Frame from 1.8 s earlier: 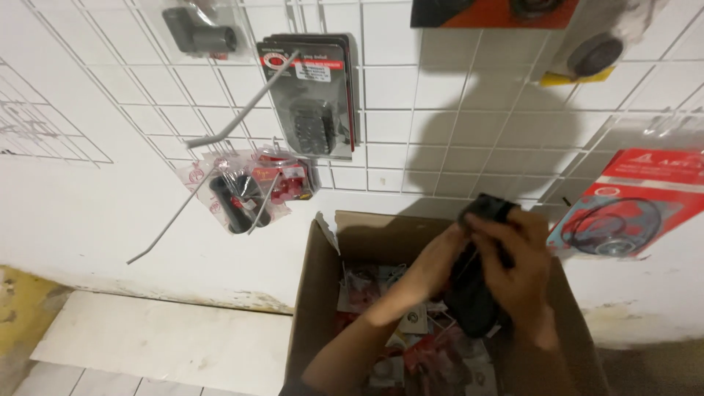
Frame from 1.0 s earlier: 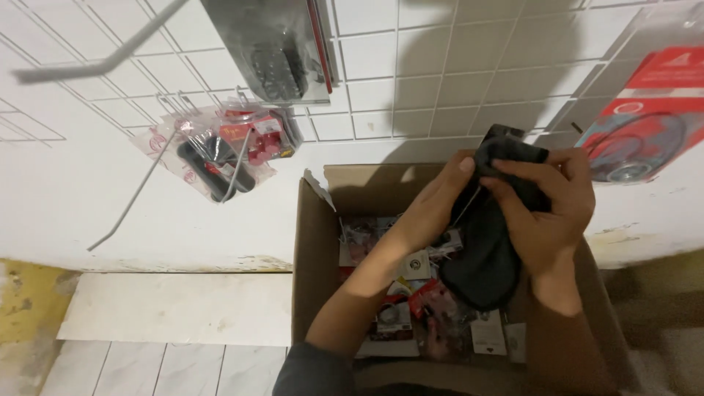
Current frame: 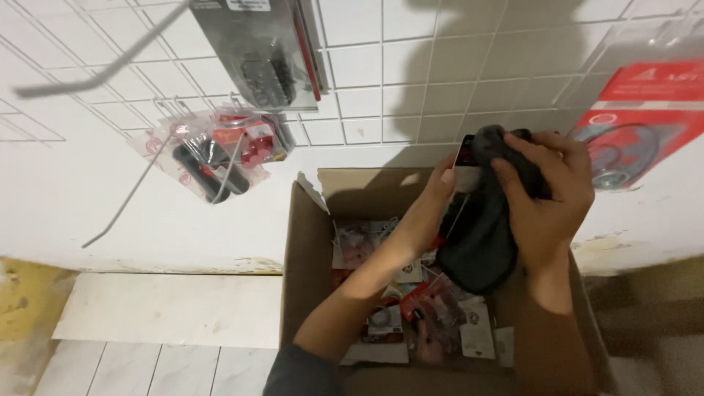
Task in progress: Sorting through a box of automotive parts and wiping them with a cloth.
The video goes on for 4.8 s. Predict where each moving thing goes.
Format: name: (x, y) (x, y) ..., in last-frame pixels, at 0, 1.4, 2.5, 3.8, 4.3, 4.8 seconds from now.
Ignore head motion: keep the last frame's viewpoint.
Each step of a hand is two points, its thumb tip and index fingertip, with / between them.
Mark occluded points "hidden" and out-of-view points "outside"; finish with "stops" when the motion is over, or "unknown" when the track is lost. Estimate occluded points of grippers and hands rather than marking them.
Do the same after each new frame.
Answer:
dark grey cloth: (484, 225) (480, 233) (497, 235) (488, 243) (486, 245) (497, 242)
black, white and red blister pack of springs: (464, 187) (463, 185) (465, 180) (465, 194) (463, 201) (465, 194)
left hand: (446, 169)/(471, 149) (450, 140)/(459, 126) (443, 160)/(464, 131) (446, 165)/(458, 151) (438, 167)/(473, 154) (441, 165)/(470, 146)
right hand: (493, 168)/(507, 141) (477, 187)/(470, 172) (505, 196)/(490, 170) (493, 198)/(483, 174) (494, 206)/(476, 185) (507, 204)/(492, 182)

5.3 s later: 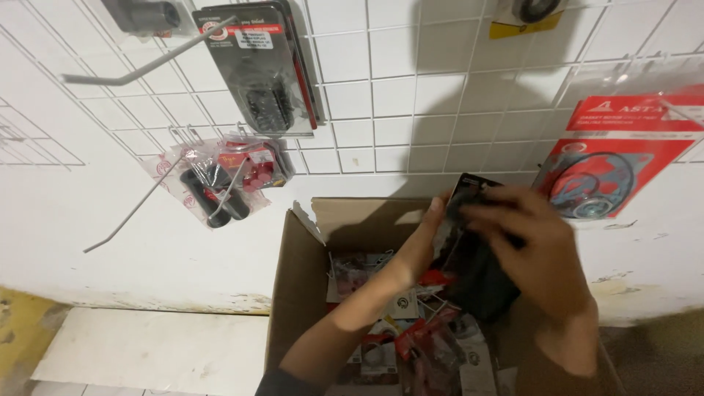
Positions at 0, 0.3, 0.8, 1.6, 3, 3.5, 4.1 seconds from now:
dark grey cloth: (484, 270) (480, 255) (479, 265) (488, 266) (469, 308) (453, 275) (453, 276)
black, white and red blister pack of springs: (453, 229) (455, 231) (450, 225) (450, 223) (423, 207) (434, 201) (436, 197)
left hand: (438, 200)/(470, 188) (446, 205)/(470, 189) (442, 202)/(457, 183) (426, 195)/(451, 182) (396, 206)/(415, 174) (418, 207)/(428, 178) (417, 207)/(428, 179)
right hand: (484, 225)/(476, 203) (483, 213)/(479, 191) (487, 222)/(478, 198) (492, 228)/(481, 208) (457, 280)/(441, 263) (451, 244)/(442, 227) (454, 238)/(445, 216)

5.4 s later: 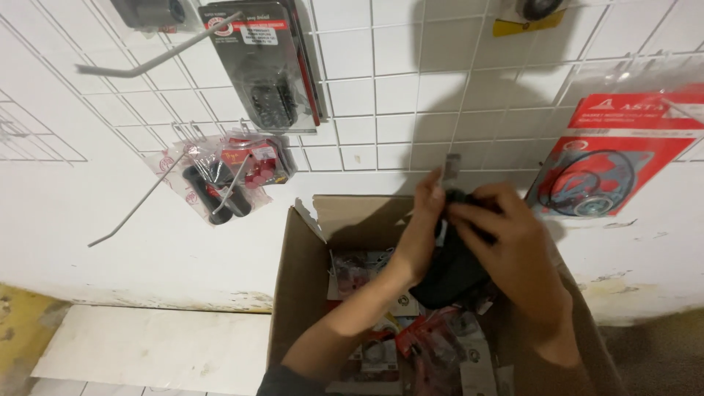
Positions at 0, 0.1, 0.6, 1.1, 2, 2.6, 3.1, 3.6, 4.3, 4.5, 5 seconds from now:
dark grey cloth: (453, 267) (449, 270) (456, 298) (475, 269) (466, 262) (482, 251) (465, 257) (476, 236) (469, 259) (443, 281) (443, 293)
black, white and red blister pack of springs: (447, 192) (433, 192) (430, 192) (454, 214) (453, 215) (452, 212) (456, 203) (450, 202) (433, 195) (402, 180) (402, 192)
left hand: (434, 190)/(442, 167) (416, 180)/(428, 156) (388, 177)/(442, 166) (430, 183)/(446, 174) (429, 182)/(442, 172) (425, 191)/(453, 180) (434, 191)/(464, 189) (434, 187)/(445, 166) (398, 179)/(406, 167) (349, 158)/(416, 145) (363, 187)/(394, 162)
right hand: (457, 234)/(451, 215) (447, 256)/(437, 240) (454, 268)/(441, 256) (473, 204)/(458, 198) (466, 196)/(454, 186) (485, 186)/(485, 173) (467, 210)/(469, 187) (490, 198)/(496, 175) (473, 208)/(471, 190) (447, 222)/(443, 214) (430, 242)/(422, 238)

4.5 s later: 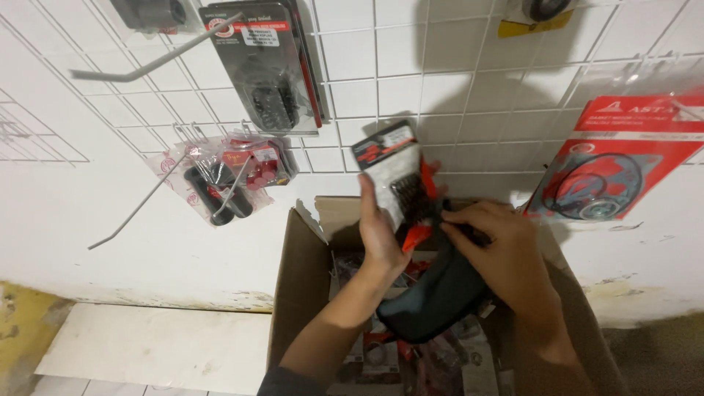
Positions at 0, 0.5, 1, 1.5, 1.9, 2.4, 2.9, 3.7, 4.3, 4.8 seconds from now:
dark grey cloth: (442, 286) (442, 298) (437, 295) (450, 269) (446, 269) (462, 254) (426, 263) (445, 268) (452, 299) (481, 309)
black, white and red blister pack of springs: (400, 185) (401, 196) (405, 192) (432, 196) (427, 201) (445, 210) (413, 198) (436, 199) (424, 192) (408, 186)
left hand: (348, 164)/(415, 150) (362, 192)/(393, 167) (374, 183)/(379, 157) (400, 172)/(425, 164) (393, 176)/(427, 177) (427, 173)/(439, 167) (378, 164)/(406, 161) (419, 192)/(427, 173) (409, 190)/(423, 163) (369, 173)/(427, 155)
right hand: (446, 227)/(442, 219) (429, 247)/(420, 242) (434, 246)/(424, 236) (457, 211)/(444, 202) (457, 211)/(448, 205) (468, 193)/(455, 192) (430, 215)/(426, 173) (443, 231)/(434, 197) (442, 256)/(426, 226) (449, 270)/(428, 254)

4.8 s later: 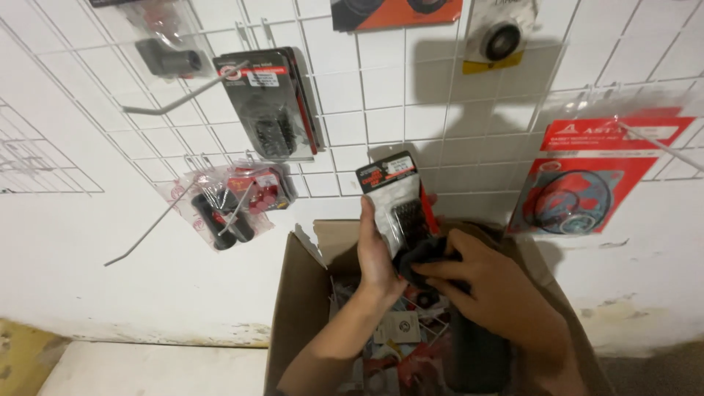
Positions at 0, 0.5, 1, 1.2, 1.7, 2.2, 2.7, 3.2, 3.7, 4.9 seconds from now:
dark grey cloth: (471, 324) (495, 313) (491, 286) (491, 316) (462, 279) (480, 263) (480, 298) (488, 275) (493, 284) (490, 297)
black, white and red blister pack of springs: (398, 209) (412, 217) (423, 222) (411, 218) (441, 242) (447, 244) (454, 252) (462, 244) (456, 250) (447, 234)
left hand: (362, 197)/(415, 181) (372, 199)/(430, 188) (380, 207)/(424, 189) (377, 205)/(419, 181) (411, 209)/(446, 194) (426, 221)/(440, 209) (470, 265)/(478, 218) (467, 264)/(476, 214) (469, 258)/(478, 223) (422, 226)/(440, 222)
right hand: (439, 288)/(420, 272) (470, 276)/(454, 264) (479, 242)/(473, 218) (465, 268)/(460, 245) (474, 245)/(471, 222) (474, 238)/(470, 214) (480, 252)/(477, 228) (502, 226)/(510, 205) (491, 222)/(503, 196) (500, 253)/(494, 222)

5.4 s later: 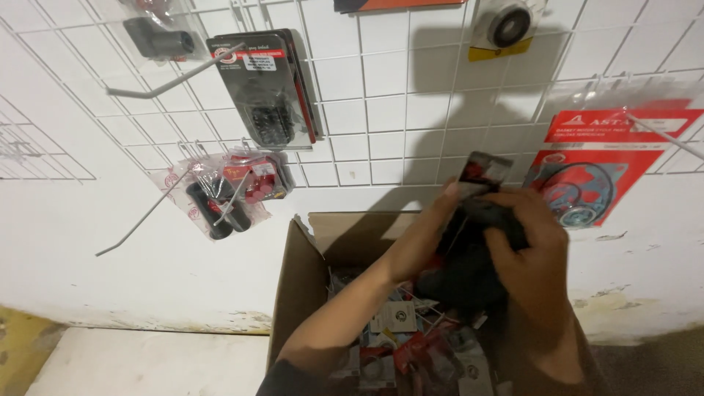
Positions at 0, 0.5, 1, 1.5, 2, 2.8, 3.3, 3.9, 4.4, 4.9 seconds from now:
dark grey cloth: (468, 264) (452, 269) (441, 279) (449, 305) (474, 299) (446, 279) (437, 279) (488, 276) (456, 276) (452, 274)
black, white and red blister pack of springs: (462, 209) (440, 219) (432, 211) (407, 204) (403, 207) (420, 209) (421, 224) (441, 219) (423, 214) (428, 215)
left hand: (449, 193)/(472, 180) (428, 202)/(457, 201) (413, 196)/(452, 203) (377, 184)/(425, 166) (367, 185)/(425, 168) (390, 191)/(429, 184) (414, 211)/(421, 179) (421, 212)/(436, 199) (392, 215)/(421, 190) (398, 212)/(435, 197)
right hand: (495, 236)/(487, 204) (473, 239)/(461, 205) (439, 284)/(422, 267) (436, 286)/(415, 270) (477, 265)/(451, 239) (454, 241)/(431, 200) (442, 240)/(434, 199) (482, 222)/(497, 180) (439, 241)/(436, 211) (452, 232)/(455, 199)

